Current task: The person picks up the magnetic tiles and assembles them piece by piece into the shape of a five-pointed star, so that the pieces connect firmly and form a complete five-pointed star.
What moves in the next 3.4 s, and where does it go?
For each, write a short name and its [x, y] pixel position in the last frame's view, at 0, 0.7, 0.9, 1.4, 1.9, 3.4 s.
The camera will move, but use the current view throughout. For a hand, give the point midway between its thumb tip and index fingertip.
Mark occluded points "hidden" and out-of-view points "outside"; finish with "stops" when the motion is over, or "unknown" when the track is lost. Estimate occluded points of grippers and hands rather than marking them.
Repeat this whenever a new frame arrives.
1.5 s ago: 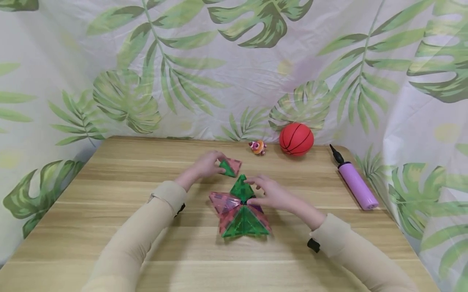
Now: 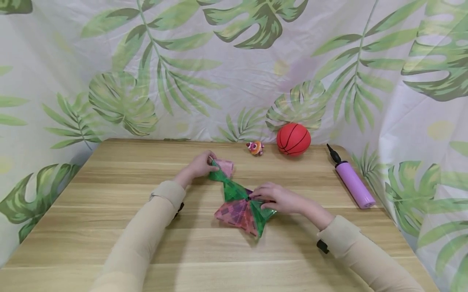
small green and pink magnetic tile piece: [222, 170] [216, 166] [217, 165] [236, 170] [241, 174] [243, 180]
left hand: [209, 163] [207, 154] [210, 151] [231, 154] [232, 161] [210, 181]
right hand: [247, 201] [253, 194] [250, 189] [240, 164] [242, 170] [264, 184]

